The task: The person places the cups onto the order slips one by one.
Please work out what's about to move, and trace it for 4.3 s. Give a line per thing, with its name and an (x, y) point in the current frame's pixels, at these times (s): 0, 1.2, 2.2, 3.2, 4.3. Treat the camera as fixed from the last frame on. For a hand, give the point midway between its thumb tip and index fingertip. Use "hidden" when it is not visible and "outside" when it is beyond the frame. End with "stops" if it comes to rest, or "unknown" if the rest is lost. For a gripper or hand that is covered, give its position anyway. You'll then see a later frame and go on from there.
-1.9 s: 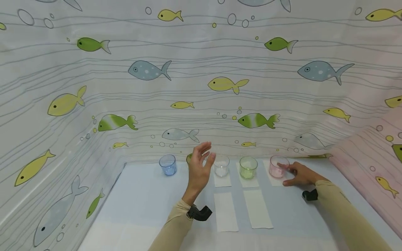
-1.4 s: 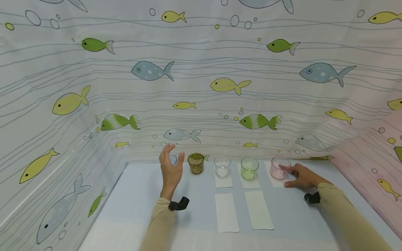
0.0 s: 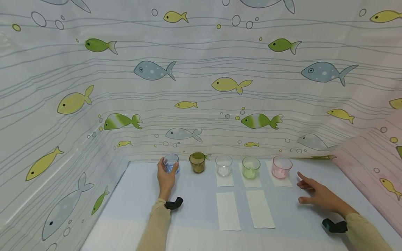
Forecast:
blue transparent cup: (171, 164) (172, 163) (176, 165) (188, 156) (229, 186)
left hand: (166, 161) (167, 161) (171, 163) (181, 154) (223, 184)
right hand: (295, 187) (230, 207) (230, 208) (231, 209) (232, 212)

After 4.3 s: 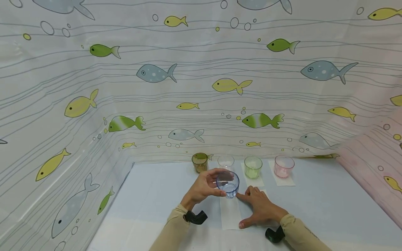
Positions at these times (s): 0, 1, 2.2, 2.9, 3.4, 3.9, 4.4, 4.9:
blue transparent cup: (228, 184) (230, 201) stops
left hand: (224, 183) (226, 199) (227, 200) (226, 200) (225, 200) (226, 200) (200, 173) (184, 167)
right hand: (234, 211) (235, 211) (236, 211) (262, 204) (263, 209) stops

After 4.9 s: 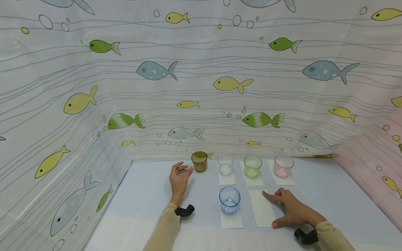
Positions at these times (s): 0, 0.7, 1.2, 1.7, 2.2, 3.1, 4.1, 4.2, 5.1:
brown transparent cup: (200, 161) (200, 161) (201, 162) (196, 165) (204, 165) (231, 173) (259, 186) (261, 188) (268, 202)
left hand: (184, 166) (191, 155) (199, 158) (195, 161) (203, 162) (230, 171) (259, 186) (262, 189) (270, 202)

